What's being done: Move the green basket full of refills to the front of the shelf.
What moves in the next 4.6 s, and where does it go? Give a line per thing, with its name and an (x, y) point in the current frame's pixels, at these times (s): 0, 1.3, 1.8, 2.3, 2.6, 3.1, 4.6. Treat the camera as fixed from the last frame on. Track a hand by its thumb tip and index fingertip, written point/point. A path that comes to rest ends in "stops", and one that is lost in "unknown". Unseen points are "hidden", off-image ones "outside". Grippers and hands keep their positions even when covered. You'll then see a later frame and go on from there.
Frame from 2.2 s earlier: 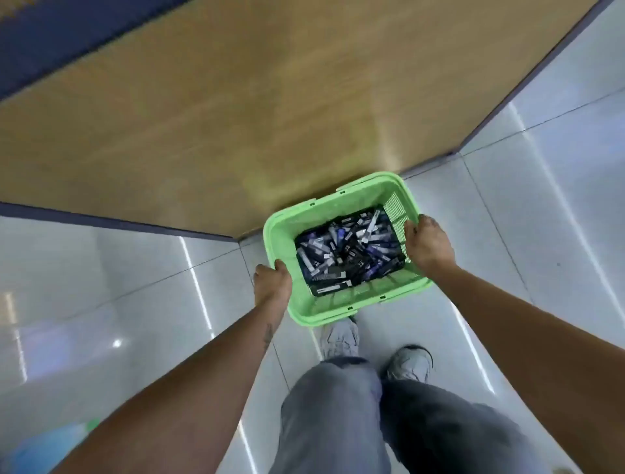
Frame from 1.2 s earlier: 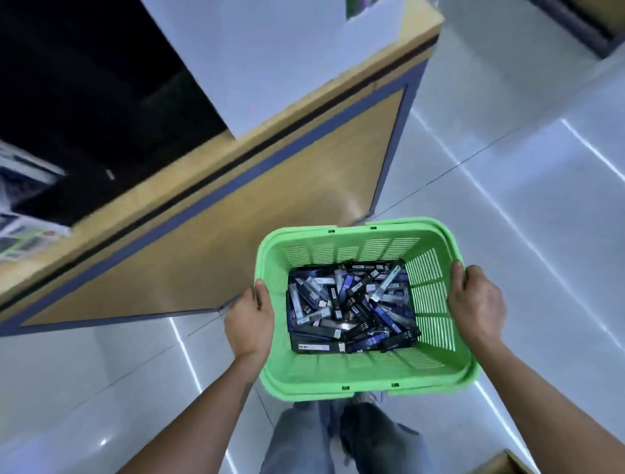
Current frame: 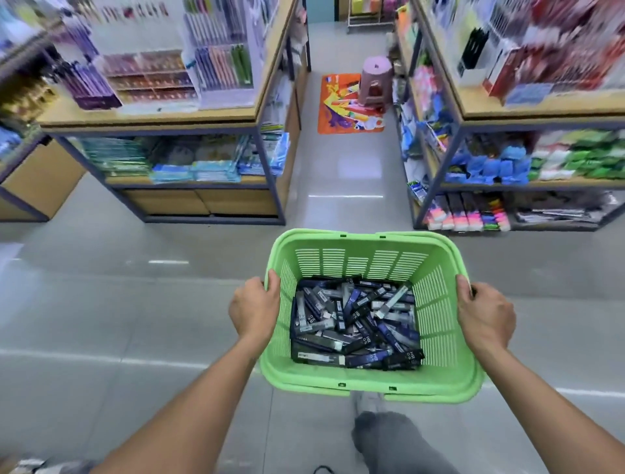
green plastic basket: (367, 316) (350, 48) (346, 12) (339, 1) outside (327, 3) (325, 53)
left hand: (269, 270)/(267, 303) (309, 19)/(306, 33) outside/(309, 3) outside outside outside/(306, 7) (316, 57)/(322, 59)
right hand: (466, 275)/(467, 308) (394, 20)/(397, 34) outside/(384, 1) outside outside outside (319, 40)/(323, 42)

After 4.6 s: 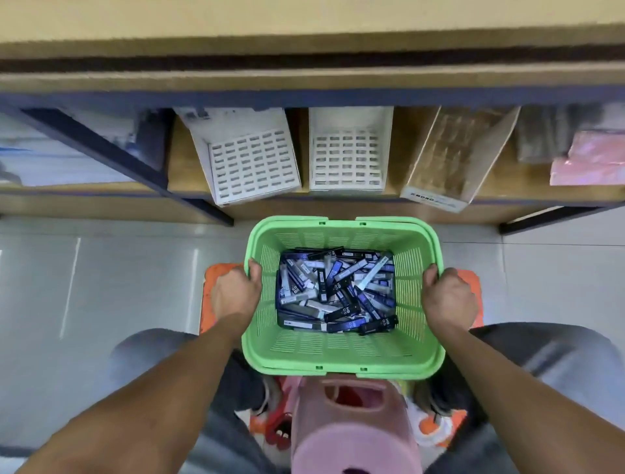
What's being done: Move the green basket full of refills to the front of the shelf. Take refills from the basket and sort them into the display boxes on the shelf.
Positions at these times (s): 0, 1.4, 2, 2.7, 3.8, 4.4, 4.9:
green plastic basket: (343, 296) (339, 282) stops
bunch of refill cases: hidden hidden hidden hidden (325, 266) (322, 267) (297, 246)
left hand: (250, 258)/(248, 285) (320, 271)/(312, 254) (312, 280)/(310, 253) (324, 284)/(315, 264) (328, 279)/(326, 270) (335, 274)/(334, 269) (315, 242)/(319, 241)
right hand: (439, 266)/(444, 286) (352, 276)/(357, 260) (349, 276)/(350, 256) (341, 277)/(347, 253) (353, 275)/(344, 247) (344, 261)/(328, 234) (318, 238)/(306, 228)

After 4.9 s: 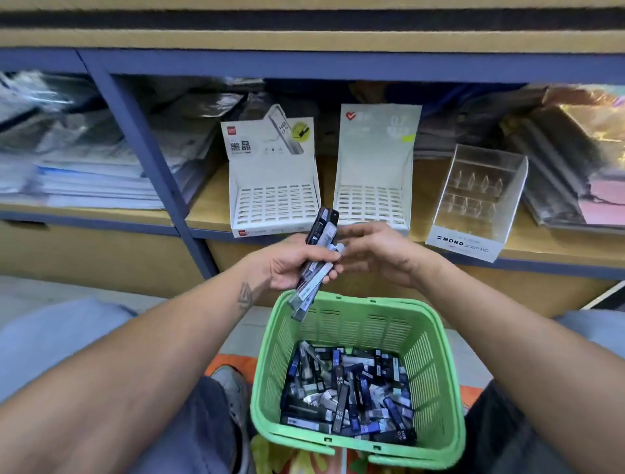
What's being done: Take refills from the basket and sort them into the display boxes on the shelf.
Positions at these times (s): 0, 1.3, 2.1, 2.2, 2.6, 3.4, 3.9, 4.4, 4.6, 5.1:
bunch of refill cases: (315, 262) (325, 181) (319, 175) (319, 176) (317, 163) (324, 179) (325, 181) (332, 179) stops
lavender-capped refill case: hidden hidden (333, 197) (334, 198) (352, 180) (362, 164) (361, 173) stops
left hand: (338, 257)/(342, 256) (332, 185)/(329, 180) (339, 162)/(337, 166) (338, 165)/(335, 169) (341, 162)/(336, 168) (335, 189)/(333, 187) (336, 189)/(332, 186) (351, 170)/(352, 176) (355, 172)/(361, 177) (358, 176)/(364, 183)
right hand: (341, 253)/(328, 240) (367, 143)/(368, 139) (353, 164)/(351, 158) (343, 181)/(348, 169) (352, 190)/(350, 169) (361, 169)/(365, 166) (360, 180)/(364, 180) (366, 151)/(364, 147) (354, 163)/(352, 159) (359, 164)/(358, 156)

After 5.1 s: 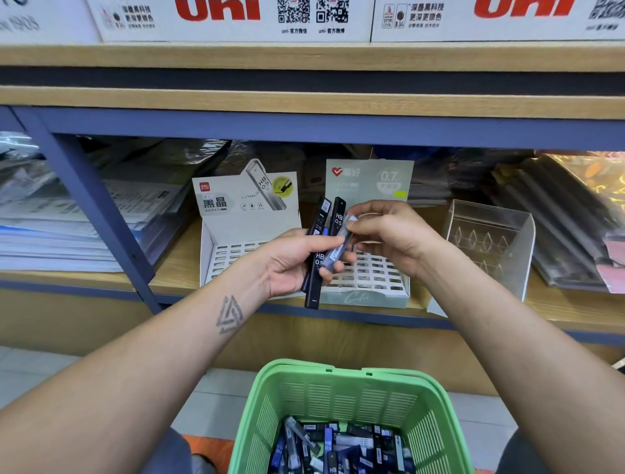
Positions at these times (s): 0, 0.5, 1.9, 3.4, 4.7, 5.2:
bunch of refill cases: (321, 250) (298, 244) (192, 262) (195, 259) (187, 262) (187, 244)
silver refill case: (338, 243) (323, 234) (211, 229) hidden (212, 234) (212, 234)
black refill case: (335, 221) (308, 214) hidden (222, 239) (226, 229) (222, 232)
black refill case: (315, 277) (297, 272) hidden (196, 284) hidden (199, 268)
left hand: (347, 243)/(354, 251) (321, 238)/(325, 242) (204, 265)/(198, 265) (217, 257)/(220, 254) (197, 263)/(192, 262) (209, 223)/(205, 234)
right hand: (348, 228)/(346, 218) (339, 221)/(335, 208) (218, 217)/(213, 214) (231, 222)/(231, 213) (232, 214)/(226, 210) (237, 236)/(228, 219)

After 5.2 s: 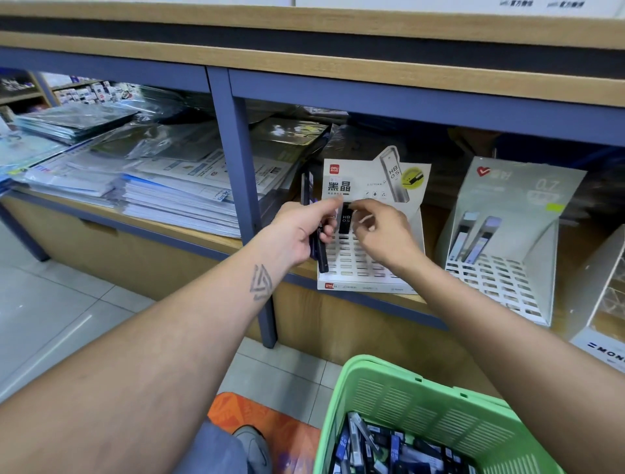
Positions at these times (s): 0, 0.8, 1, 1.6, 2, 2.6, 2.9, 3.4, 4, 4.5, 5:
bunch of refill cases: (315, 223) (333, 209) (311, 203) (311, 221) (313, 224) (305, 223) (324, 213) (333, 219) (322, 213) (315, 216) (317, 226)
black refill case: (321, 249) (351, 254) (373, 232) (349, 217) stops
blue refill case: hidden (339, 227) hidden hidden hidden (303, 235) (330, 234) (357, 230) (372, 211) (367, 212) (359, 219)
black refill case: hidden hidden hidden hidden hidden hidden hidden (335, 213) (325, 213) (317, 215) (319, 226)
left hand: (340, 205)/(334, 217) (350, 204)/(355, 206) (324, 206)/(328, 212) (319, 236)/(320, 241) (310, 246)/(317, 246) (319, 233)/(319, 230) (342, 228)/(352, 222) (342, 247)/(351, 249) (338, 228)/(332, 236) (324, 223)/(319, 233) (319, 247)/(322, 245)
right hand: (360, 223)/(352, 205) (344, 252)/(347, 223) (371, 226)/(372, 200) (358, 204)/(352, 192) (354, 202)/(347, 193) (360, 205)/(351, 199) (347, 214)/(341, 210) (369, 216)/(369, 208) (387, 199)/(386, 191) (373, 204)/(370, 198) (372, 210)/(358, 203)

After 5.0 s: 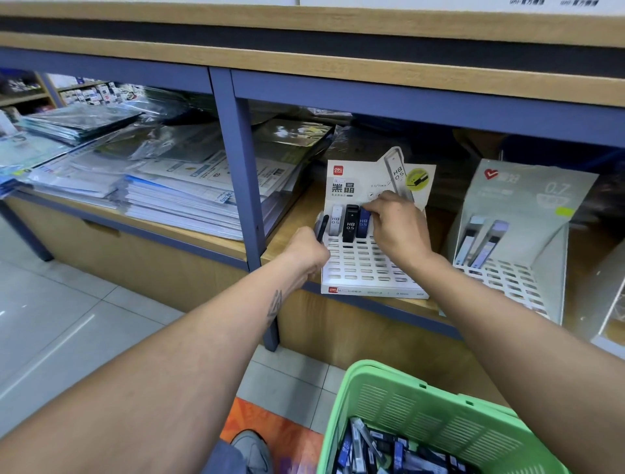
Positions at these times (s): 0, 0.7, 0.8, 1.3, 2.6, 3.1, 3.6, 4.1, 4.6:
bunch of refill cases: (320, 229) (360, 232) (359, 233) hidden hidden hidden hidden hidden hidden
black refill case: (322, 229) (363, 239) (363, 238) (356, 232) (350, 227) (350, 230) stops
silver refill case: hidden (360, 222) (358, 222) (336, 218) (315, 226) (356, 223) (349, 218) (337, 220) (337, 218)
left hand: (322, 250)/(325, 248) (374, 235)/(383, 250) (368, 233)/(377, 249) (340, 234)/(344, 237) (328, 246)/(309, 236) (363, 255)/(365, 253) (324, 244)/(315, 246) (324, 251)/(321, 254) (326, 251)/(320, 251)
right hand: (377, 213)/(362, 206) (376, 219)/(378, 210) (378, 221)/(380, 211) (376, 217)/(379, 207) (365, 215)/(352, 207) (373, 209)/(370, 204) (363, 199)/(362, 193) (343, 201)/(341, 197) (343, 200)/(338, 196)

